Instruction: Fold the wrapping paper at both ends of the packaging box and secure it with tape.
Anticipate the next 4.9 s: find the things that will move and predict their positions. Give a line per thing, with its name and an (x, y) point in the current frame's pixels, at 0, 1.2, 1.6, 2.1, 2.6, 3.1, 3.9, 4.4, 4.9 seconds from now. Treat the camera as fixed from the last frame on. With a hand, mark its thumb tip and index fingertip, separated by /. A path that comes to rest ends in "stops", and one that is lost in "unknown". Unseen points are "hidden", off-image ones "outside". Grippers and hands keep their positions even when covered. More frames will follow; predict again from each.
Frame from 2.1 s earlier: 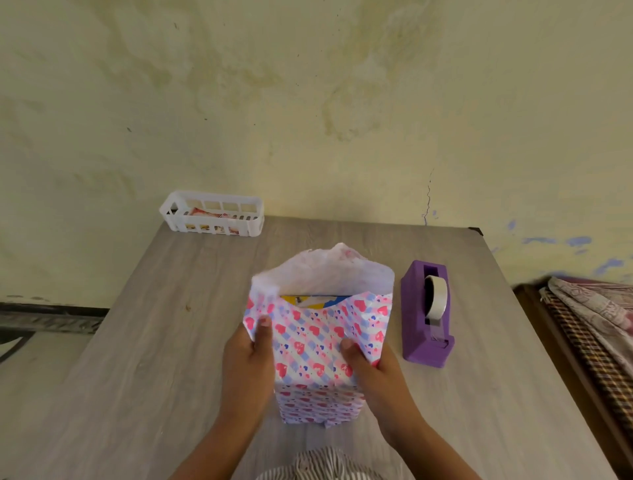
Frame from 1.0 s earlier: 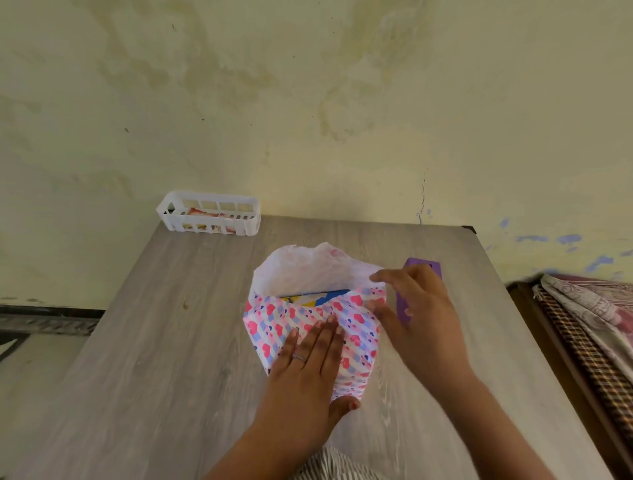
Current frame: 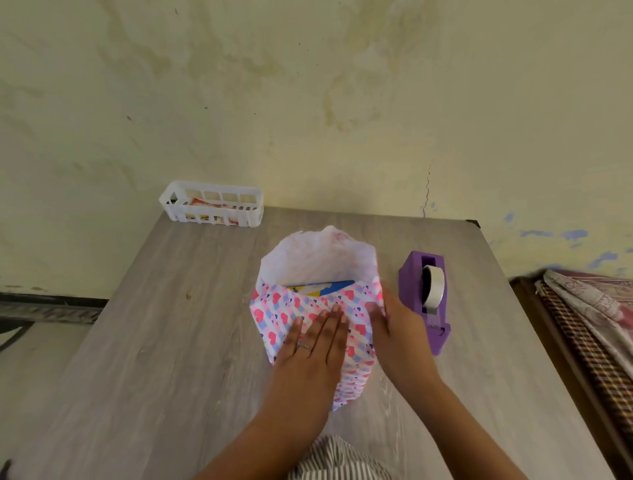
box in heart-patterned wrapping paper: (316, 312) (331, 294) stops
strip of clear tape: hidden hidden hidden (443, 321) (445, 340) (411, 301) hidden hidden hidden
left hand: (336, 390)/(337, 324) (343, 368)/(344, 302) (347, 372)/(348, 302) (346, 378)/(346, 303) (346, 377)/(347, 303) (351, 368)/(345, 303) (362, 389)/(347, 307) (366, 390)/(348, 310) (361, 390)/(346, 308)
right hand: (369, 300)/(362, 279) (431, 307)/(433, 325) (430, 322)/(430, 320) (441, 331)/(441, 329) (441, 346)/(442, 353) (413, 303)/(406, 299) (349, 264)/(339, 271) (347, 262)/(343, 262) (344, 253)/(335, 259)

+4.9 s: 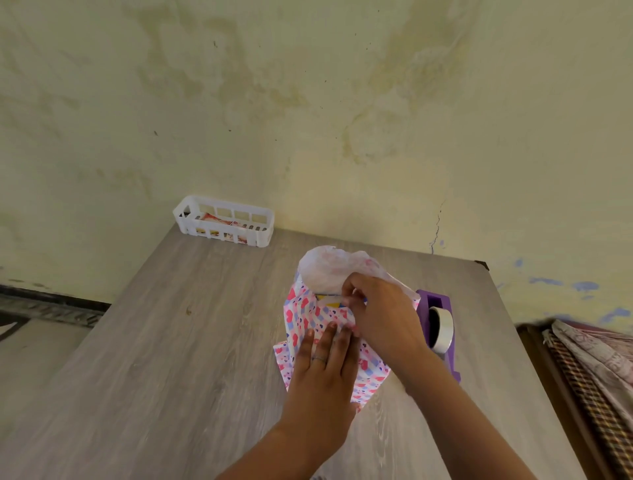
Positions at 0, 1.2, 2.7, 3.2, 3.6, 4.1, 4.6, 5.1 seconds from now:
box in heart-patterned wrapping paper: (334, 325) (334, 323) (334, 327) (341, 335) (343, 332) (352, 339) (354, 340) (349, 340)
left hand: (357, 435)/(348, 343) (360, 437)/(352, 346) (352, 406)/(347, 335) (345, 395)/(351, 335) (355, 353)/(347, 329) (351, 345)/(335, 324) (332, 364)/(325, 359) (331, 375)/(324, 368)
right hand: (352, 288)/(343, 293) (360, 291)/(358, 284) (368, 285)/(360, 286) (364, 345)/(362, 344) (356, 348)/(357, 340) (356, 365)/(358, 347) (393, 333)/(395, 301) (410, 317)/(401, 313)

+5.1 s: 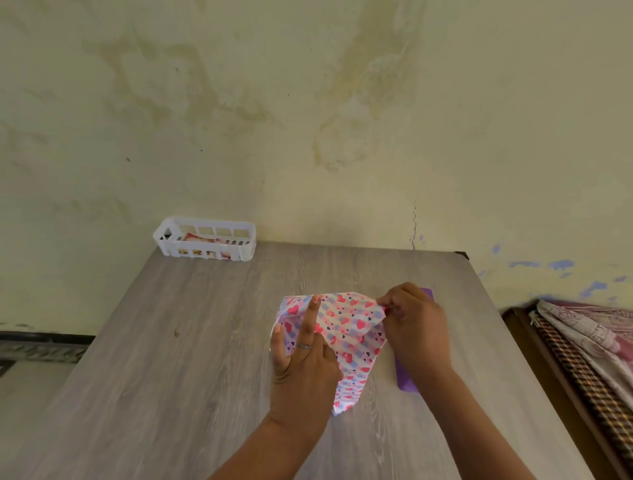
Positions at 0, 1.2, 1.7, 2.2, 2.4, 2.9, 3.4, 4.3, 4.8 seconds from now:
box in heart-patterned wrapping paper: (332, 341) (321, 346) (320, 348) (318, 355) (322, 350) (327, 349) (328, 337) (334, 332) (333, 332)
left hand: (319, 379)/(311, 372) (253, 312)/(271, 315) (254, 326)/(283, 326) (350, 292)/(351, 268) (358, 314)/(331, 284) (339, 363)/(314, 321) (332, 359)/(333, 318) (341, 365)/(344, 324) (340, 365)/(344, 325)
right hand: (389, 312)/(380, 309) (337, 358)/(325, 320) (336, 358)/(324, 321) (331, 363)/(321, 325) (342, 409)/(336, 364) (346, 401)/(349, 351) (352, 364)/(349, 335) (426, 354)/(427, 355) (432, 372)/(436, 369)

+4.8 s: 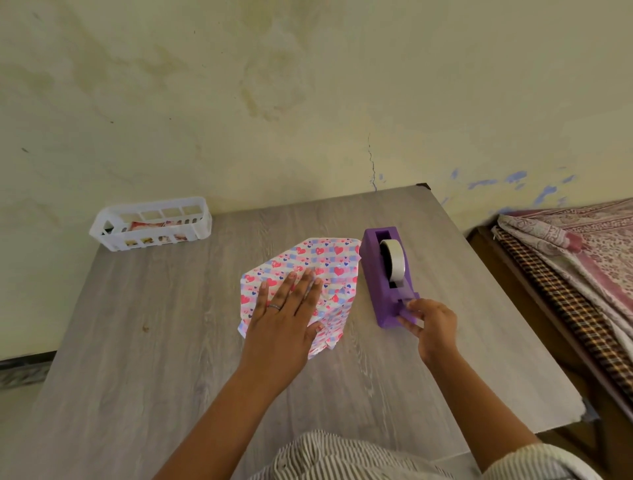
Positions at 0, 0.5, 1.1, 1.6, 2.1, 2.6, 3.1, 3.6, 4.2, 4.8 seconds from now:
box in heart-patterned wrapping paper: (302, 292) (301, 291) (305, 292) (304, 292) (308, 290) (307, 287) (303, 296) (297, 306) (288, 328) (282, 331)
strip of clear tape: (405, 298) (410, 304) (366, 302) (334, 301) (342, 305) (350, 308) hidden hidden hidden hidden
left hand: (315, 322)/(312, 282) (316, 320)/(310, 281) (318, 326)/(311, 273) (327, 326)/(311, 269) (324, 332)/(321, 285) (324, 323)/(317, 282) (304, 334)/(316, 283) (275, 292)/(189, 260) (259, 259)/(261, 260) (259, 245)/(268, 247)
right hand: (407, 306)/(410, 302) (409, 310)/(407, 321) (365, 298)/(386, 242) (320, 296)/(354, 263) (344, 291)/(367, 279) (328, 303)/(366, 289) (358, 322)/(364, 289) (331, 243)/(314, 259) (290, 304)/(312, 270) (277, 297)/(299, 260)

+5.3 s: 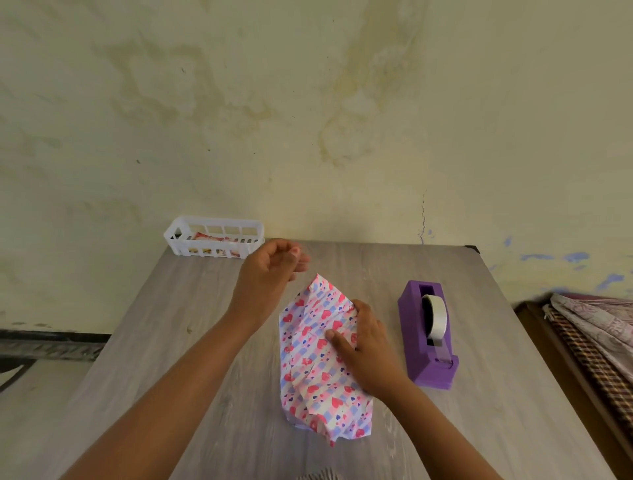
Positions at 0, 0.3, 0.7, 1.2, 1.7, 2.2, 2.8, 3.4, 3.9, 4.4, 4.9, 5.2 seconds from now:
box in heart-patterned wrapping paper: (321, 361) (322, 359) (328, 363) (330, 362) (329, 363) (331, 366) (326, 369) (327, 375) (328, 371) (328, 377) (332, 381) (334, 390)
left hand: (298, 248)/(301, 251) (323, 328)/(292, 291) (324, 327)/(299, 299) (312, 320)/(308, 309) (316, 313)/(307, 304) (312, 306)/(301, 301) (312, 313)/(310, 295) (315, 318)/(313, 316) (327, 309)/(317, 308) (321, 320)/(336, 305) (322, 338)/(338, 313) (326, 356)/(340, 326)
right hand: (324, 326)/(347, 298) (327, 326)/(343, 283) (339, 296)/(315, 293) (320, 287)/(318, 281) (329, 280)/(316, 284) (320, 283)/(320, 278) (327, 301)/(320, 291) (326, 322)/(338, 303) (325, 316)/(334, 306) (331, 320)/(335, 309) (338, 325)/(337, 301) (350, 328)/(338, 306)

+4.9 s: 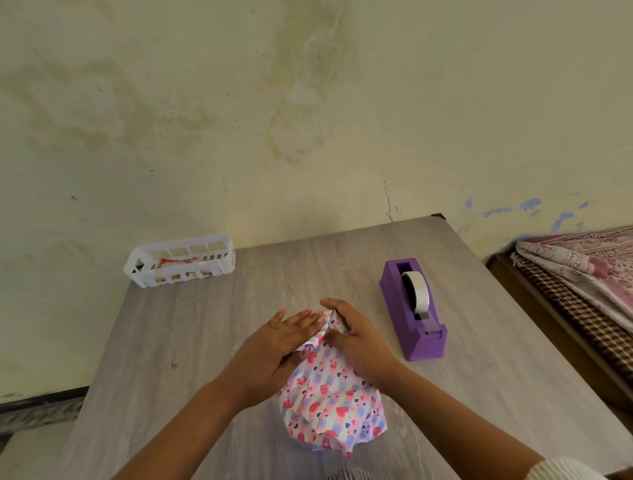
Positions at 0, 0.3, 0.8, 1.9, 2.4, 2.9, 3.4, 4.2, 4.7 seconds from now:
box in heart-patterned wrapping paper: (330, 384) (334, 393) (328, 385) (324, 388) (327, 380) (338, 360) (344, 356) stops
left hand: (311, 344)/(323, 314) (319, 361)/(327, 326) (320, 386)/(328, 365) (309, 434)/(294, 333) (318, 415)/(311, 327) (335, 390)/(326, 313) (335, 381)/(329, 305) stops
right hand: (325, 325)/(319, 301) (337, 325)/(321, 307) (332, 323)/(318, 311) (346, 372)/(302, 349) (349, 401)/(313, 346) (372, 369)/(350, 314) (428, 326)/(431, 331) (428, 341)/(427, 334) (427, 342)/(421, 345)

